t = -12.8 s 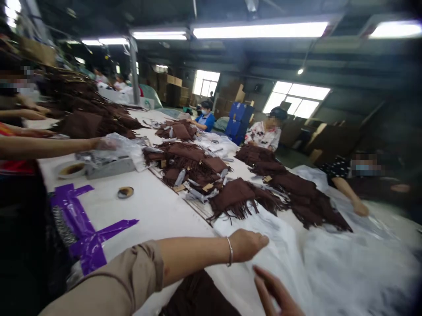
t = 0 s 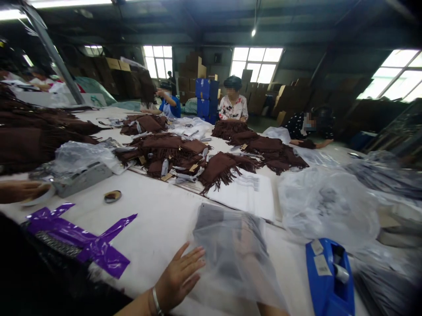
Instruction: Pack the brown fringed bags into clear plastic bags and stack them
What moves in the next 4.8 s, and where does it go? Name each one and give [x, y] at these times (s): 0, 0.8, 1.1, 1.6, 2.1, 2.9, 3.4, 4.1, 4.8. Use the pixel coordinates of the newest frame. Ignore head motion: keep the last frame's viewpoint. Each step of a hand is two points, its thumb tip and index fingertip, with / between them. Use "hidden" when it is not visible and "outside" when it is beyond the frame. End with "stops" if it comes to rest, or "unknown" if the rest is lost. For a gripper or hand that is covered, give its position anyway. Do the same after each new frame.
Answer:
brown fringed bag: [228, 237] [230, 235] [230, 235] [231, 236] [233, 262] [239, 259] [240, 260] [234, 258] [234, 257]
clear plastic bag: [231, 255] [227, 254] [228, 253] [231, 244] [233, 266] [237, 262] stops
left hand: [190, 273]/[204, 264] [163, 284]/[197, 278] [177, 267]/[199, 268] [191, 239]/[193, 245] [194, 234]/[190, 237] [227, 247]/[224, 246] stops

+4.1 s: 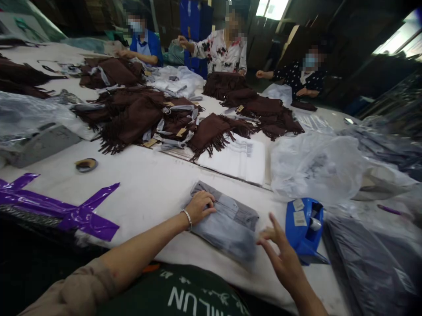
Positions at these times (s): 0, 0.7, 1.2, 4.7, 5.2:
brown fringed bag: [132, 119] [132, 119] [132, 119] [127, 121] [119, 99]
left hand: [215, 211]/[213, 210] [215, 212]/[213, 210] [198, 203]/[193, 203] [145, 129]/[142, 120] [126, 110]/[123, 110]
right hand: [267, 244]/[274, 221] [239, 218]/[241, 198] [204, 206]/[208, 213] unknown

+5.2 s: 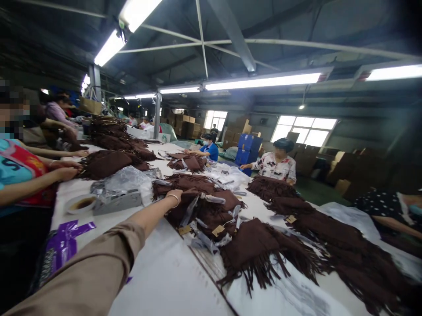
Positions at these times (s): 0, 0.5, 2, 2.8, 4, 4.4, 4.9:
brown fringed bag: [187, 188] outside outside outside outside outside outside
left hand: [186, 197]/[185, 195] [192, 312]/[194, 303] outside outside unknown

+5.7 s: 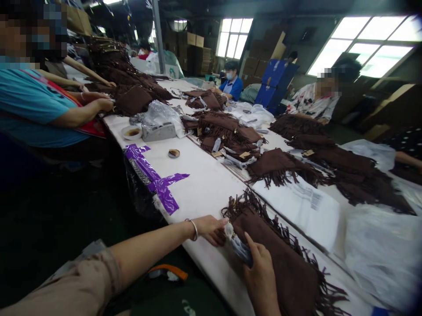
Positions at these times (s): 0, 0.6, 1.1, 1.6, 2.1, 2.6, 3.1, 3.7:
brown fringed bag: [277, 253] [271, 251] [270, 249] [267, 249] [278, 272] [274, 264] [281, 266] [268, 252]
left hand: [230, 215]/[227, 232] [233, 211]/[241, 217] [232, 211]/[239, 211] [226, 200]/[237, 203] [250, 262]/[263, 239] [273, 310]/[304, 311] [281, 303]/outside outside
right hand: [250, 262]/[246, 234] [248, 277]/[240, 244] [246, 282]/[237, 247] [246, 283]/[235, 248] [237, 296]/[237, 270] outside outside/[323, 292] [286, 270]/[293, 253]

